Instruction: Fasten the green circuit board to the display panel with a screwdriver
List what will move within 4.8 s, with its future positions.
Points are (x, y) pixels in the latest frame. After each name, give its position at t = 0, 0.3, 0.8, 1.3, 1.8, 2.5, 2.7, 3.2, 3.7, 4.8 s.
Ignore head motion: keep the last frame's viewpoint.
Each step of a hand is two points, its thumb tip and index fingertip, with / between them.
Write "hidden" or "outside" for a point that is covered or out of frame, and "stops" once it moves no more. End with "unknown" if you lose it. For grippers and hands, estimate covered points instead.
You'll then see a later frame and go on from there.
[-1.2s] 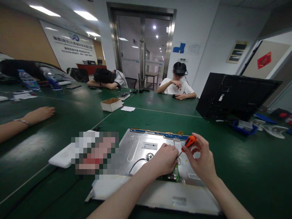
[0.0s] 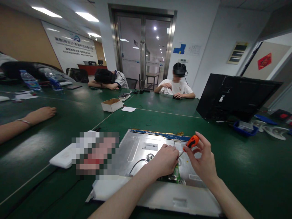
orange and black screwdriver: (190, 144) (192, 144) (192, 143) (194, 142) (193, 144) (194, 145) (203, 148) (198, 154) (196, 158) (193, 161)
left hand: (175, 161)/(176, 161) (175, 162)/(175, 162) (168, 152)/(172, 152) (149, 147)/(152, 146) (167, 166)/(171, 168) (175, 183)/(177, 183) (176, 184)/(177, 185) (176, 181)/(177, 184) (176, 182)/(179, 183) (175, 184)/(180, 182)
right hand: (186, 145)/(192, 132) (187, 145)/(194, 133) (188, 145)/(196, 132) (189, 144)/(196, 132) (189, 144)/(195, 132) (190, 147)/(197, 133) (196, 148)/(204, 136) (193, 154)/(201, 141) (191, 159)/(197, 144) (189, 162)/(193, 149)

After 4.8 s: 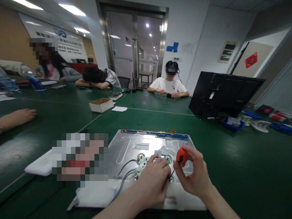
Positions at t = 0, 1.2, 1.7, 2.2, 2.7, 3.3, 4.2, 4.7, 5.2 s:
right hand: (178, 160)/(181, 147) (179, 158)/(178, 144) (184, 157)/(177, 142) (184, 158)/(178, 142) (178, 157)/(178, 146) (177, 158)/(178, 146) (183, 159)/(177, 144) (179, 156)/(178, 146) (182, 157)/(178, 145)

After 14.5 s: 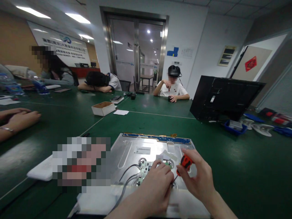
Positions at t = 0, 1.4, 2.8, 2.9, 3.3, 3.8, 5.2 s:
right hand: (181, 163)/(179, 151) (183, 161)/(186, 152) (185, 160)/(183, 152) (186, 160)/(182, 151) (184, 161)/(188, 153) (180, 162)/(186, 153) (183, 163)/(188, 155)

